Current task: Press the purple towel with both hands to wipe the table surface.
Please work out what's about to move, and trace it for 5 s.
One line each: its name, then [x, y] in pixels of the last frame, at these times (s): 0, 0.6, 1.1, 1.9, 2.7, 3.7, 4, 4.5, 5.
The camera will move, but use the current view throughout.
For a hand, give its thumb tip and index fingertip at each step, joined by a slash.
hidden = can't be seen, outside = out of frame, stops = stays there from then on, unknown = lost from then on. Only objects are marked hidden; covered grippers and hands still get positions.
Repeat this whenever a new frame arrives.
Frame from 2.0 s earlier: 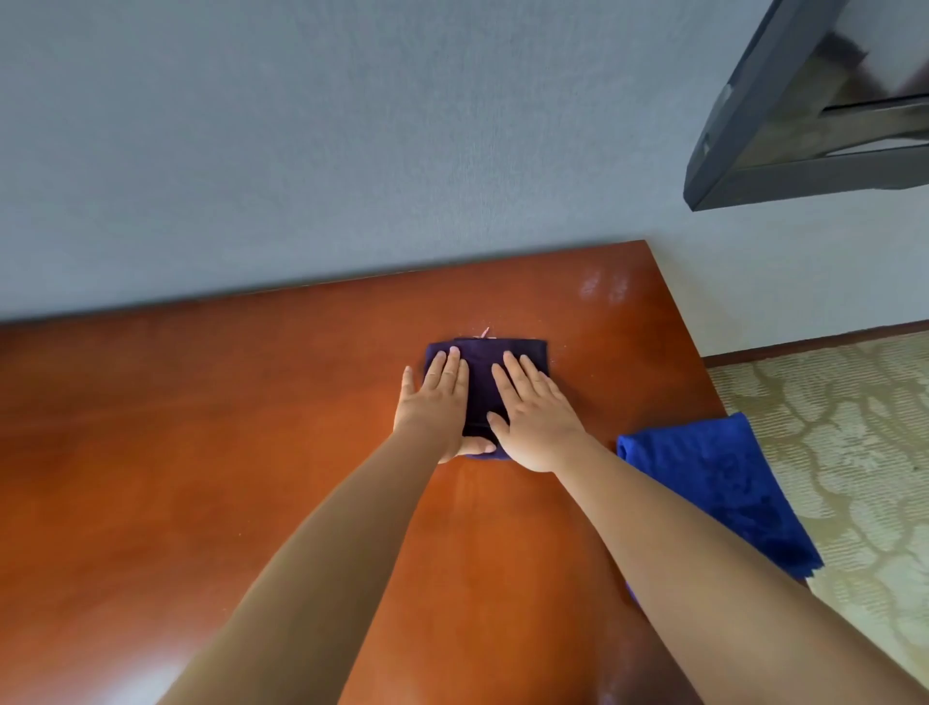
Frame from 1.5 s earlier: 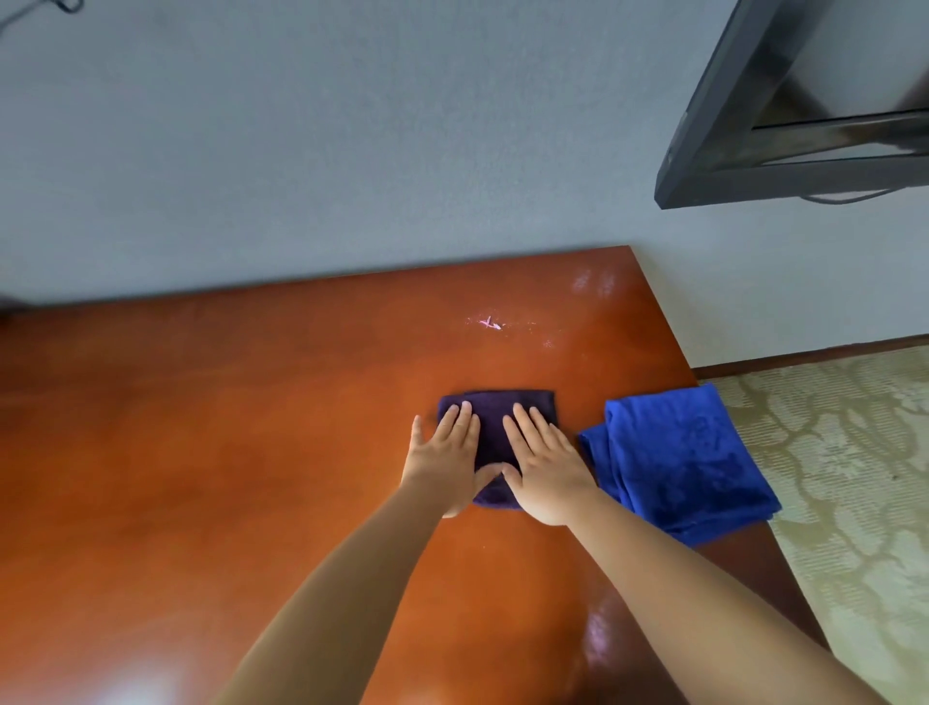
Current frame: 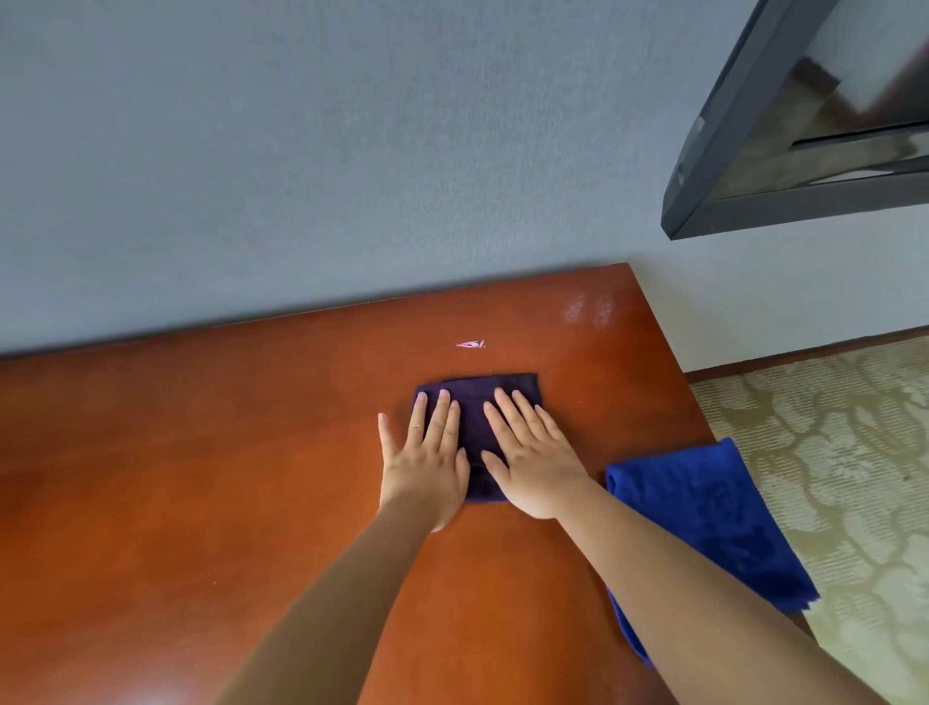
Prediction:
purple towel: [476, 435] [472, 362] [433, 397] [438, 332] [477, 330] [563, 325] [571, 360] [569, 341] [589, 297]
left hand: [462, 445]/[451, 397] [455, 365]/[451, 325] [404, 393]/[417, 350] [431, 329]/[463, 293] [480, 361]/[467, 320] [533, 361]/[560, 315] [522, 399]/[550, 347] [553, 364]/[555, 327] [561, 317]/[574, 281]
right hand: [490, 449]/[490, 395] [473, 375]/[482, 333] [437, 418]/[438, 370] [454, 384]/[466, 352] [488, 329]/[475, 301] [605, 372]/[589, 341] [605, 386]/[591, 367] [602, 345]/[587, 309] [612, 310]/[607, 277]

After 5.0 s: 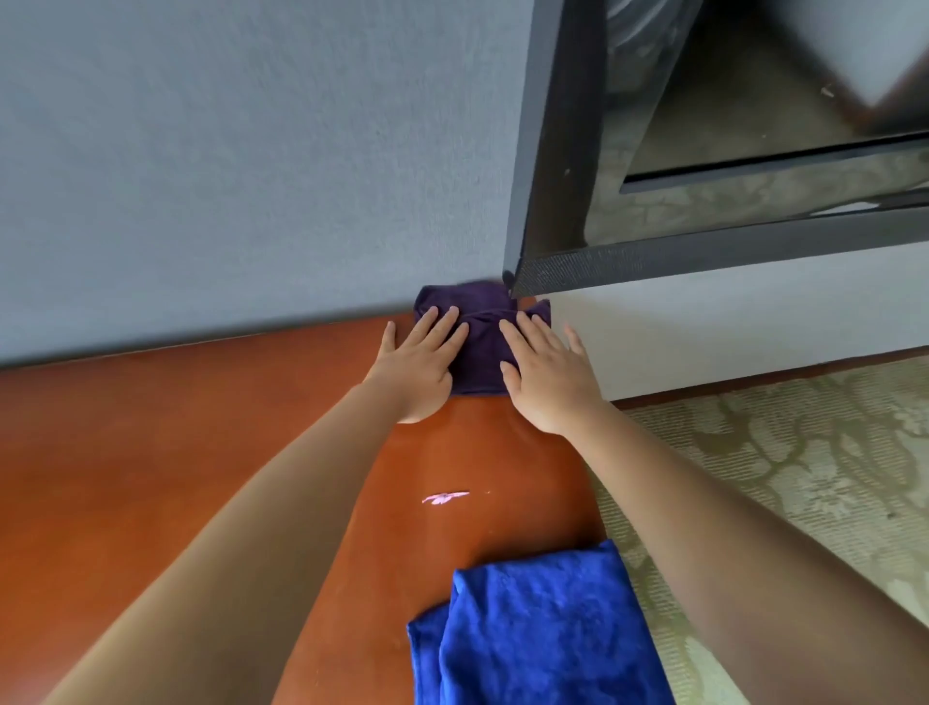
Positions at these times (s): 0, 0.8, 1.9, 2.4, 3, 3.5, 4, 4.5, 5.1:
purple towel: [480, 339] [473, 435] [284, 663] [289, 632] outside outside outside outside outside
left hand: [444, 364]/[465, 318] [420, 444]/[471, 412] outside/[286, 638] [271, 674]/[284, 592] outside outside outside outside outside
right hand: [504, 357]/[505, 315] [474, 467]/[498, 441] [328, 691]/[325, 604] [352, 648]/[323, 569] outside outside outside outside outside

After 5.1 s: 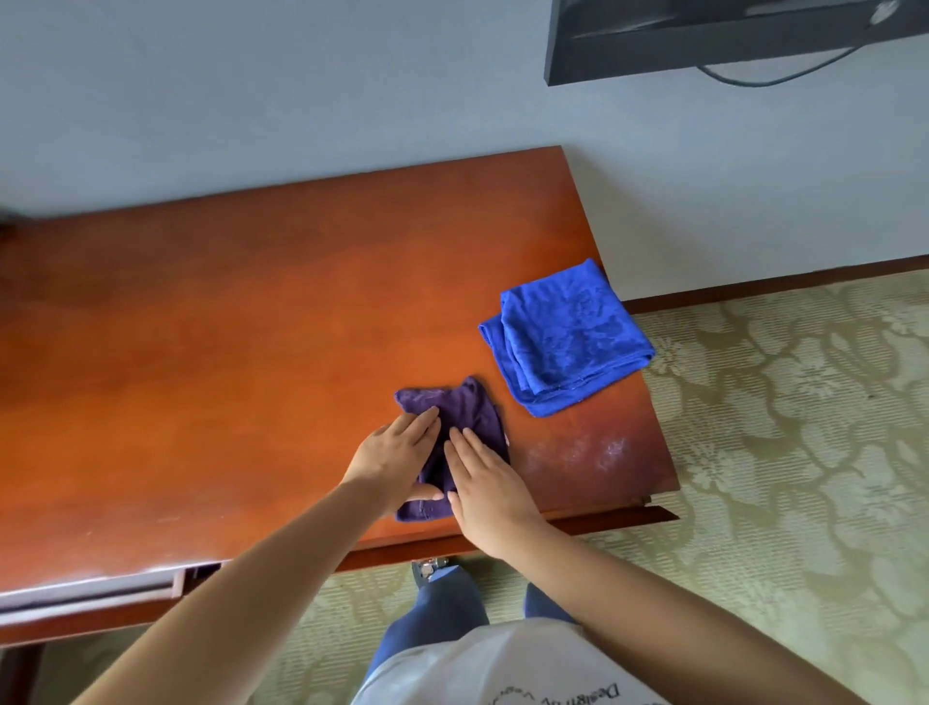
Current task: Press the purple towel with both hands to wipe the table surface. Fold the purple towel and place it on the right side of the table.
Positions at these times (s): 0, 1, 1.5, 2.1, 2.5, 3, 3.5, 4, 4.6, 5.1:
purple towel: [451, 446] [546, 484] [553, 478] [550, 476] [551, 477] [580, 459] [579, 439] [580, 442] [579, 452] [575, 463]
blue towel: [568, 337] [568, 337] [563, 332] [536, 302] stops
left hand: [449, 481]/[444, 404] [554, 480]/[519, 432] [529, 435]/[524, 409] [531, 435]/[527, 409] [528, 436]/[537, 402] [560, 457]/[551, 411] [566, 455]/[549, 400] [574, 463]/[555, 409] [536, 440]/[548, 424] [539, 440]/[546, 421]
right hand: [444, 481]/[447, 429] [573, 472]/[545, 460] [564, 400]/[547, 367] [547, 390]/[532, 365] [574, 490]/[606, 444] [611, 438]/[644, 412] [606, 448]/[604, 419] [614, 456]/[608, 430] [629, 441]/[616, 431] [617, 447]/[609, 420]

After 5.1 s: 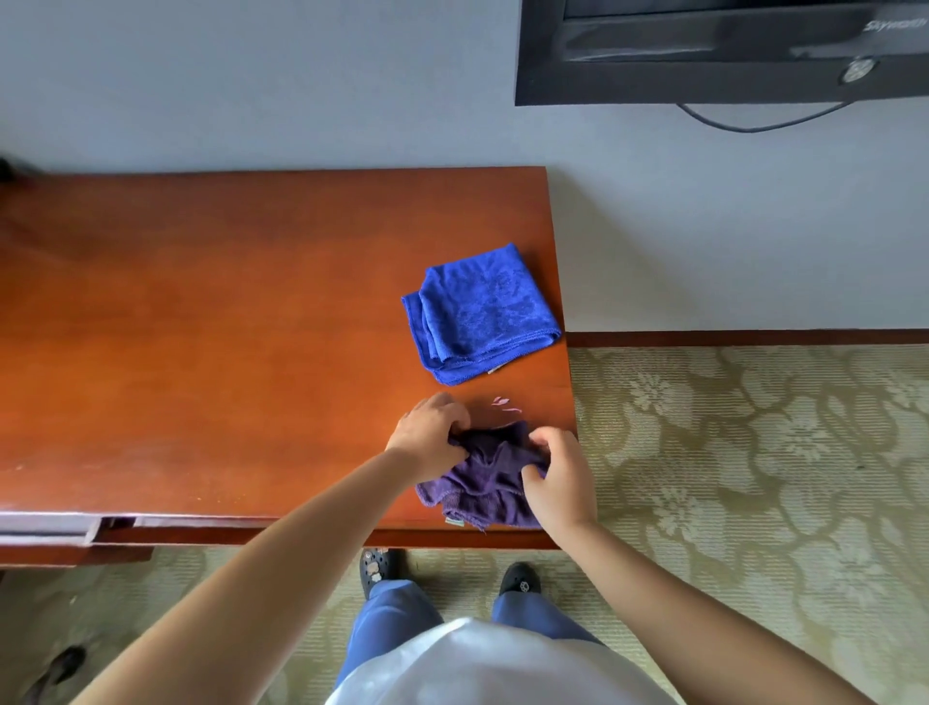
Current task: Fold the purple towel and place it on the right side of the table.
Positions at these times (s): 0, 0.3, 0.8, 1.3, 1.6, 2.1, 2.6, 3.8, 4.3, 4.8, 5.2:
purple towel: [486, 475] [487, 467] [391, 432] [244, 302] [235, 310] [238, 391] [230, 397] [218, 400] [203, 403] [41, 441] outside
left hand: [456, 447]/[467, 430] [465, 443]/[470, 426] [359, 431]/[336, 429] [197, 306]/[195, 294] [149, 338]/[173, 335] [198, 422]/[226, 415] [202, 393]/[199, 415] [178, 427]/[173, 421] [173, 449]/[161, 453] [4, 490]/outside outside
right hand: [531, 466]/[528, 438] [521, 434]/[525, 437] [423, 376]/[428, 370] [308, 280]/[313, 288] [299, 316]/[291, 300] [296, 387]/[276, 372] [268, 391]/[272, 369] [199, 383]/[212, 356] [178, 424]/[199, 371] [12, 472]/[28, 408] outside

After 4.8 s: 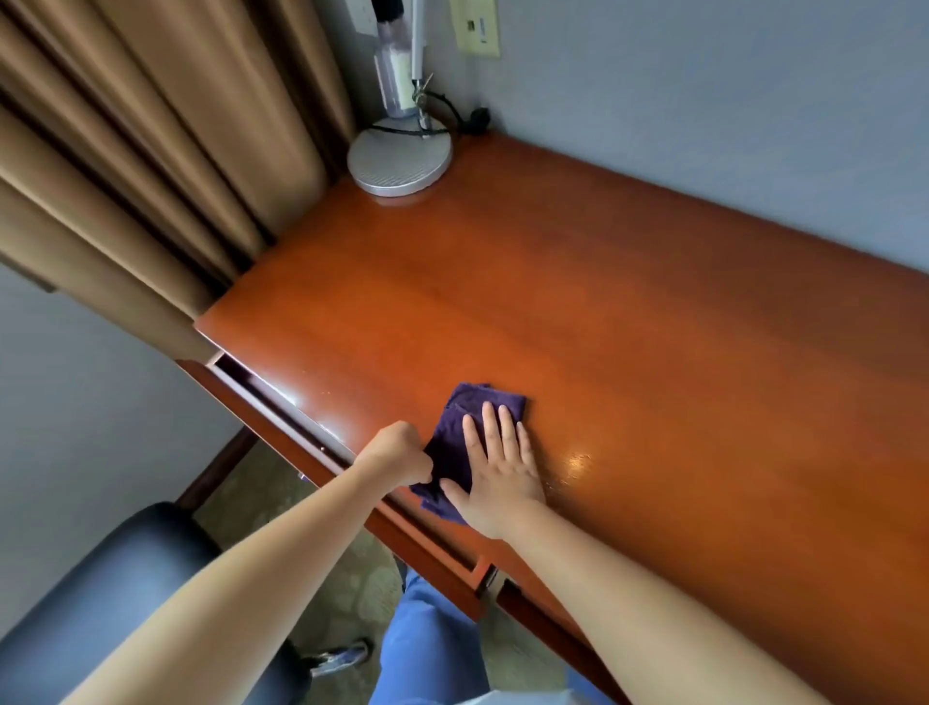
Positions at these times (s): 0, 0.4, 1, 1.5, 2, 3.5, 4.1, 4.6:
purple towel: [469, 446] [346, 349] [260, 287] [267, 287] [343, 278] [382, 319] [445, 236] [431, 216]
left hand: [421, 473]/[410, 466] [301, 368]/[292, 363] [218, 309]/[228, 294] [223, 295]/[232, 287] [306, 284]/[312, 284] [346, 305]/[355, 306] [396, 238]/[399, 235] [392, 228]/[393, 217]
right hand: [445, 471]/[471, 407] [319, 364]/[352, 317] [237, 302]/[263, 261] [241, 303]/[266, 260] [313, 289]/[355, 256] [373, 327]/[404, 295] [425, 238]/[457, 213] [410, 213]/[439, 192]

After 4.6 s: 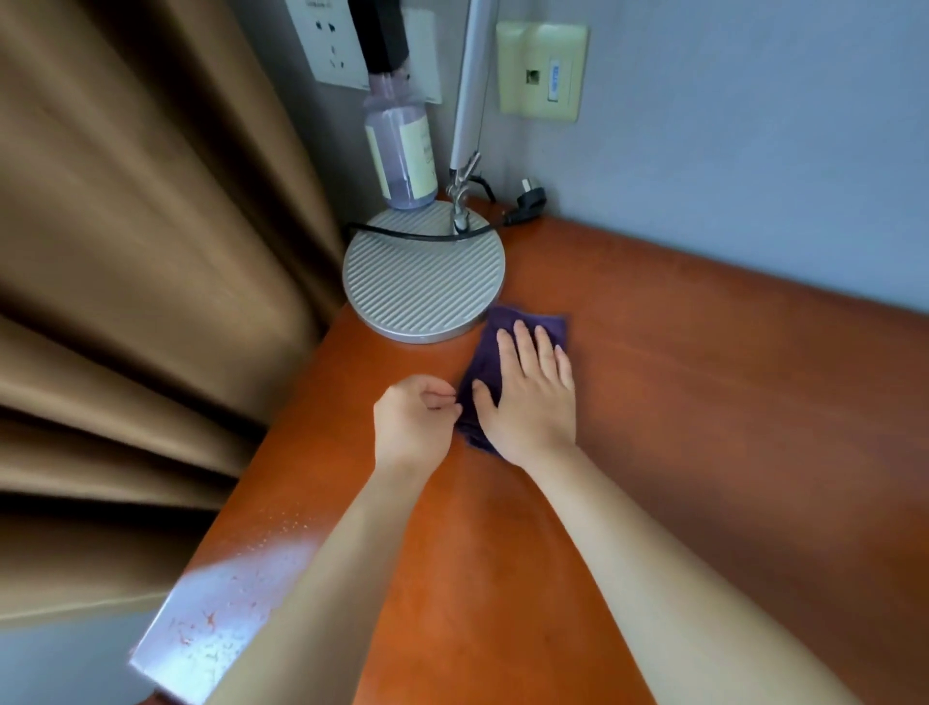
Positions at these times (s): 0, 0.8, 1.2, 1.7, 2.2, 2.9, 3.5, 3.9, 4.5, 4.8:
purple towel: [511, 376] [490, 390] [508, 378] [623, 292] [613, 429] [777, 368] [759, 379] [751, 326] [588, 674] [582, 678]
left hand: [454, 405]/[454, 389] [423, 404]/[410, 396] [436, 386]/[427, 381] [554, 307]/[562, 309] [540, 409]/[557, 406] [696, 345]/[708, 340] [748, 386]/[736, 336] [747, 332]/[737, 284] outside/[568, 611] outside/[574, 608]
right hand: [481, 379]/[505, 327] [459, 384]/[489, 332] [479, 370]/[511, 318] [591, 285]/[628, 241] [576, 426]/[612, 386] [737, 344]/[795, 318] [784, 392]/[798, 345] [769, 343]/[780, 298] outside/[614, 632] outside/[612, 637]

